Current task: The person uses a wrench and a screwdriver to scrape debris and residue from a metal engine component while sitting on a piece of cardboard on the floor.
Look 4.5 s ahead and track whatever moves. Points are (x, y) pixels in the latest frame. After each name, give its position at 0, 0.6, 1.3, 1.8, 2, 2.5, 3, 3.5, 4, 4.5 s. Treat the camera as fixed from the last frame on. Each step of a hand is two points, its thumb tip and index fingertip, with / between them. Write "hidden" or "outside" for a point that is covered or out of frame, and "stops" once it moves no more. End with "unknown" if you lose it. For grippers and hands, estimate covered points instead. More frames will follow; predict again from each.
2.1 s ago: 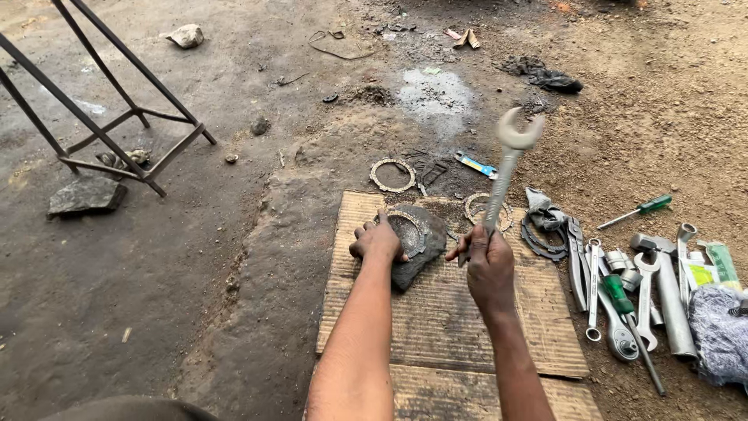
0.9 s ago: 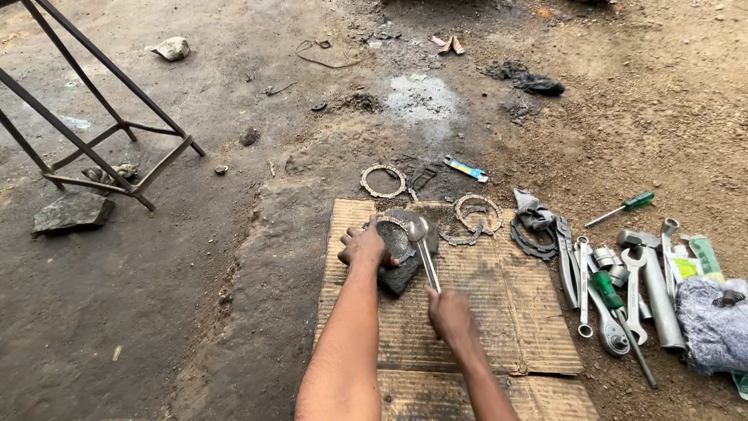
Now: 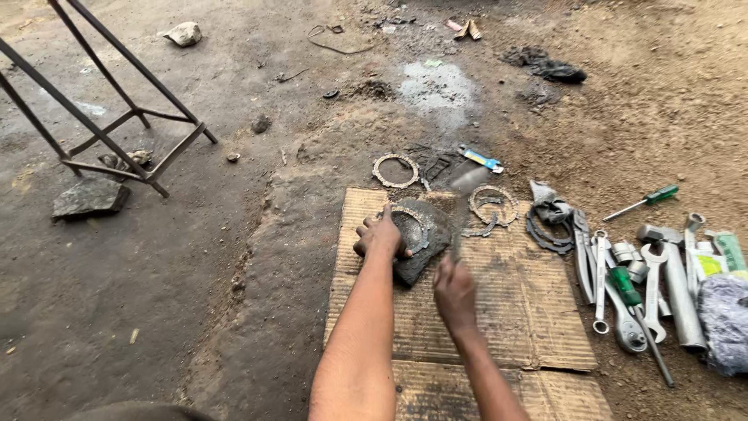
large silver open-end wrench: (458, 225) (429, 259) (440, 200) (488, 184) (463, 222) (463, 222) (452, 238) (448, 241) (461, 225) (459, 258)
right hand: (446, 258)/(436, 273) (432, 279)/(433, 295) (443, 250)/(434, 265) (480, 232)/(468, 251) (455, 257)/(448, 278) (456, 256)/(449, 278) (457, 262)/(450, 281) (454, 264)/(447, 284) (453, 262)/(447, 277) (456, 282)/(450, 296)

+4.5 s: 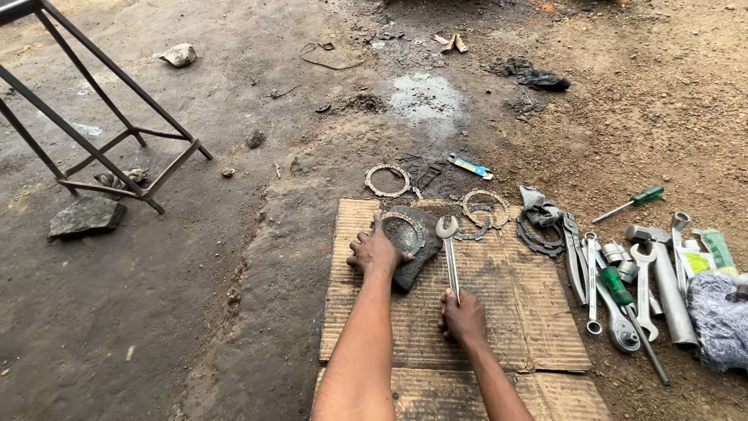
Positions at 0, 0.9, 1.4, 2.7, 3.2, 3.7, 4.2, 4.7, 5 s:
large silver open-end wrench: (451, 265) (453, 263) (430, 266) (447, 274) (463, 230) (446, 263) (446, 271) (449, 235) (454, 234)
right hand: (449, 290)/(444, 304) (447, 284)/(443, 297) (428, 292)/(426, 306) (442, 298)/(443, 312) (450, 264)/(447, 286) (446, 290)/(442, 304) (447, 297)/(445, 312) (455, 266)/(452, 281) (453, 271)/(448, 288)

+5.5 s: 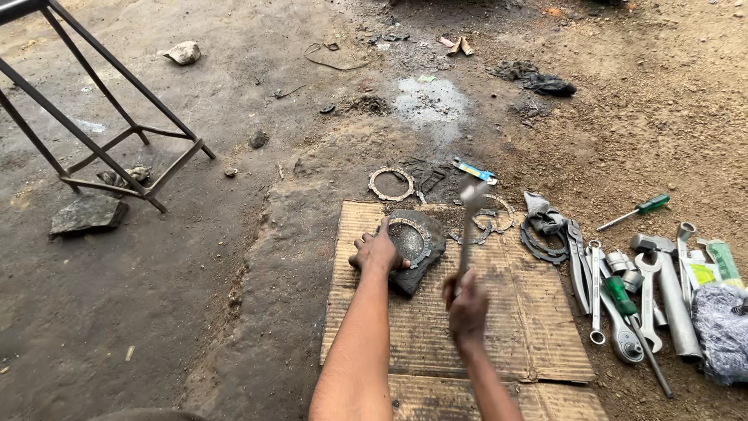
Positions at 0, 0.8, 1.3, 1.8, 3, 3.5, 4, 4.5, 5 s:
large silver open-end wrench: (466, 242) (464, 230) (437, 240) (451, 257) (474, 219) (462, 261) (457, 268) (450, 229) (468, 206)
right hand: (468, 271)/(444, 288) (477, 260)/(455, 286) (450, 272)/(432, 302) (464, 283)/(448, 309) (485, 252)/(468, 278) (471, 288)/(454, 317) (465, 278)/(453, 310) (458, 255)/(445, 285) (471, 246)/(452, 270)

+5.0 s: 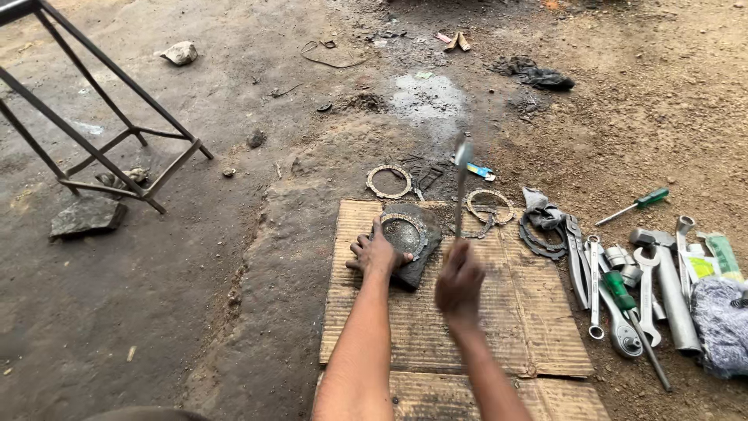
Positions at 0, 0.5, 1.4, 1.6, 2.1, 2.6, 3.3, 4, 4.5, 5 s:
large silver open-end wrench: (459, 205) (500, 176) (441, 217) (491, 174) (511, 157) (536, 159) (513, 206) (431, 266) (436, 247) (476, 219)
right hand: (463, 244)/(445, 268) (499, 228)/(467, 249) (455, 258)/(435, 291) (487, 230)/(459, 252) (500, 223)/(470, 247) (529, 217)/(490, 238) (493, 246)/(460, 262) (442, 289)/(427, 321) (442, 269)/(438, 296) (459, 254)/(443, 280)

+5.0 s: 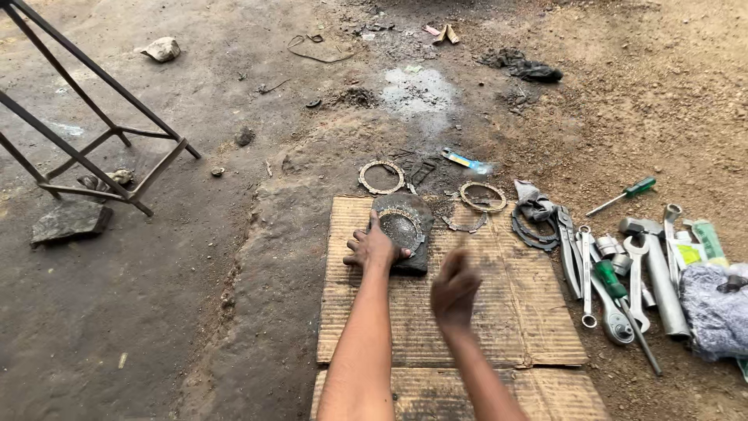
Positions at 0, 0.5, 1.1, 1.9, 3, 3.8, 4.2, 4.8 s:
large silver open-end wrench: (470, 210) (533, 187) (471, 231) (486, 229) (447, 226) (510, 185) (476, 188) (457, 226)
right hand: (453, 247)/(438, 273) (502, 233)/(471, 248) (457, 256)/(441, 282) (477, 262)/(454, 285) (457, 262)/(441, 291) (492, 235)/(463, 250) (476, 232)/(447, 257) (435, 250)/(432, 270)

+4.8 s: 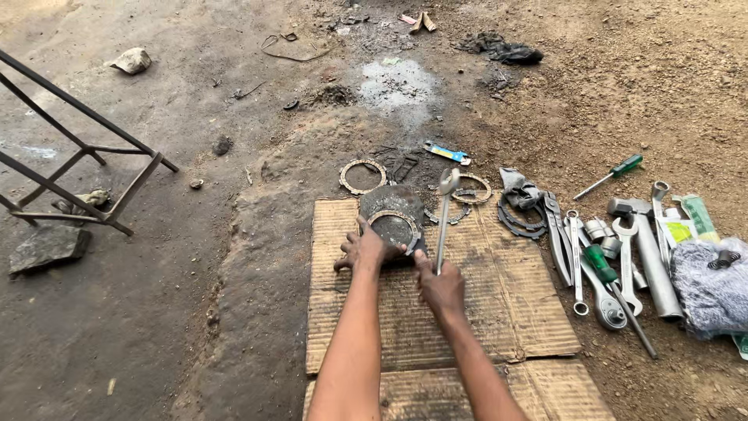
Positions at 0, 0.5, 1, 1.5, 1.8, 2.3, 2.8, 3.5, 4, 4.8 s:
large silver open-end wrench: (443, 228) (440, 165) (439, 183) (416, 229) (460, 286) (452, 280) (436, 272) (440, 276) (438, 279) (428, 275)
toothed metal clutch plate ring: (393, 234) (396, 226) (436, 248) (414, 266) (408, 258) (396, 252) stops
dark flat stone block: (393, 226) (398, 230) (438, 253) (417, 276) (409, 274) (401, 270) stops
left hand: (406, 253)/(351, 220) (425, 254)/(359, 212) (464, 281)/(398, 228) (437, 297)/(376, 245) (435, 286)/(370, 241) (413, 273)/(355, 234) (407, 267)/(358, 228) (388, 255)/(361, 229) (393, 260)/(358, 229) (385, 255)/(359, 225)
right hand: (422, 254)/(420, 275) (430, 189)/(428, 202) (440, 207)/(442, 215) (427, 259)/(431, 250) (455, 316)/(454, 325) (448, 317)/(438, 322) (437, 307)/(432, 317) (439, 308)/(436, 319) (438, 310)/(434, 320) (443, 302)/(433, 324)

